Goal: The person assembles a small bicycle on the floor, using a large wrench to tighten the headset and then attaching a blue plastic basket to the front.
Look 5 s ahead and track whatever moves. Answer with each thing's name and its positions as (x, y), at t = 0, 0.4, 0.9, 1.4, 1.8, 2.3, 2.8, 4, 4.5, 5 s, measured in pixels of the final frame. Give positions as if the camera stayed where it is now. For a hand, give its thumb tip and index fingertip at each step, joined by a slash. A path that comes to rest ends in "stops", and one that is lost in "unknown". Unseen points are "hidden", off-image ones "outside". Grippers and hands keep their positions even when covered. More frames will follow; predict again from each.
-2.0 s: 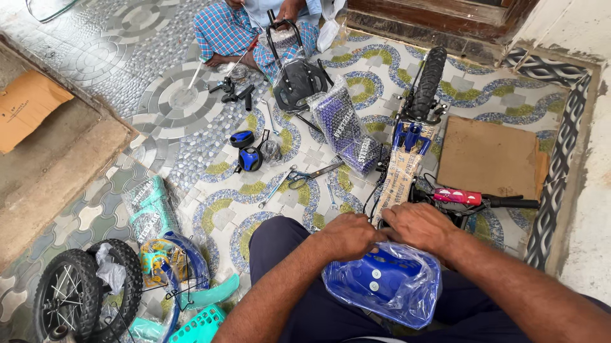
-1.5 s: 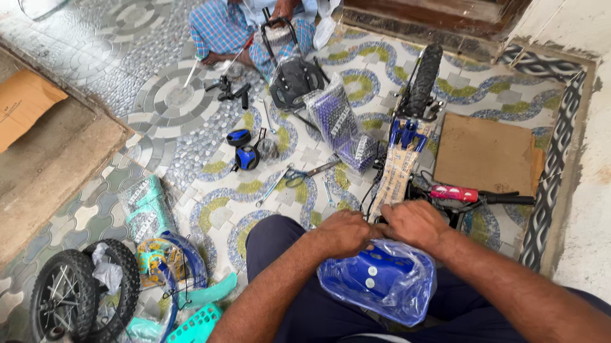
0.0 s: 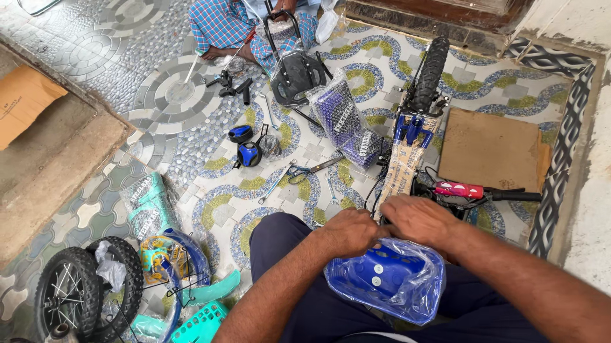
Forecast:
blue plastic basket in clear wrap: (386, 277) (385, 280) (388, 278) (388, 277) (386, 276) (385, 276) (383, 272) (380, 272) (375, 262) (369, 258)
left hand: (378, 247)/(381, 238) (377, 249)/(383, 239) (379, 248)/(384, 240) (380, 247)/(385, 238) (378, 247)/(386, 237) (378, 246)/(381, 238) (377, 242)/(381, 234) (370, 237)/(381, 229) (372, 240)/(387, 227) (369, 237)/(385, 223)
right hand: (384, 230)/(388, 214) (388, 229)/(387, 218) (392, 231)/(393, 219) (389, 230)/(397, 218) (389, 226)/(395, 215) (386, 228)/(396, 215) (386, 224)/(391, 212) (388, 229)/(385, 215) (378, 221)/(387, 209) (373, 217)/(379, 203)

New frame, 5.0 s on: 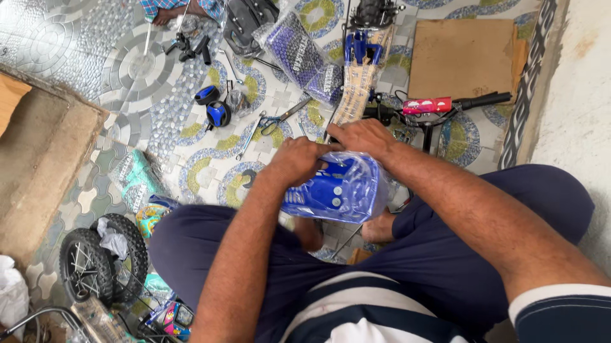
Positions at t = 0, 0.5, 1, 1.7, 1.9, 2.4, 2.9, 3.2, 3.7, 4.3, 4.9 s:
large flat double-ended wrench: hidden hidden hidden hidden hidden (448, 51) (397, 83) (416, 135) (373, 104) (389, 115) (388, 112)
blue plastic basket in clear wrap: (331, 188) (329, 188) (333, 203) (321, 186) (301, 166) (293, 168) (293, 168) (293, 168) (325, 178) stops
left hand: (325, 167)/(339, 151) (324, 165)/(336, 149) (316, 163)/(327, 162) (311, 173)/(316, 121) (300, 133)/(294, 100) (339, 90)/(327, 55) (359, 95)/(357, 103) (319, 118)/(318, 99) (323, 164)/(320, 149) (317, 162)/(320, 157) (318, 162)/(318, 159)
right hand: (330, 149)/(336, 134) (327, 149)/(337, 135) (333, 154)/(336, 144) (397, 171)/(401, 171) (397, 173)/(398, 169) (483, 35)/(500, 1) (396, 108)/(418, 58) (390, 136)/(380, 115) (362, 116)/(343, 114) (373, 123)/(354, 114) (377, 125)/(353, 112)

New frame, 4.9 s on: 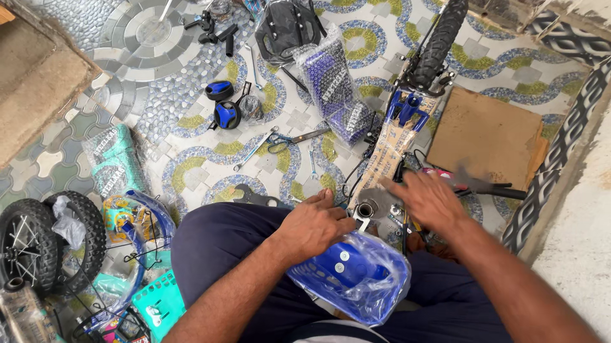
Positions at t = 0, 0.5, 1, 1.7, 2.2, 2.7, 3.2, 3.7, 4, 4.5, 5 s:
large flat double-ended wrench: (425, 192) (439, 242) (414, 183) (414, 183) (415, 188) (436, 250) (426, 200) (412, 275) (440, 224) (441, 249) (426, 285)
right hand: (409, 200)/(388, 178) (412, 234)/(407, 202) (404, 190)/(370, 181) (403, 186)/(378, 176) (406, 190)/(375, 177) (395, 236)/(405, 216) (392, 199)/(390, 196) (384, 247)/(390, 230) (403, 210)/(406, 198) (406, 231)/(404, 240) (397, 240)/(395, 242)

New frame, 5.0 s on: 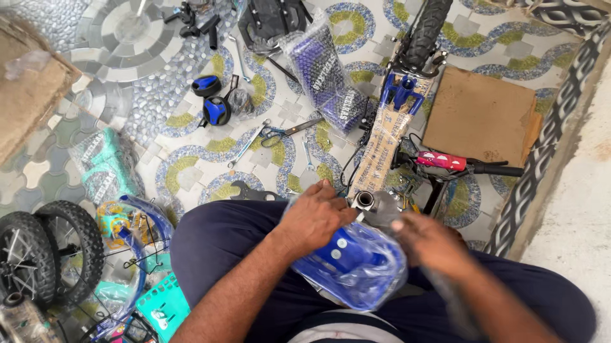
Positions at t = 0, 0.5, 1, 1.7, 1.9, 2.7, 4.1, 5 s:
large flat double-ended wrench: (425, 262) (403, 160) (400, 159) (423, 180) (424, 202) (428, 231) (425, 179) (406, 259)
right hand: (393, 221)/(392, 223) (376, 182)/(373, 177) (373, 182)/(372, 174) (384, 185)/(386, 181) (383, 199)/(390, 201) (392, 213)/(391, 212) (385, 181)/(388, 178) (385, 231)/(383, 220)

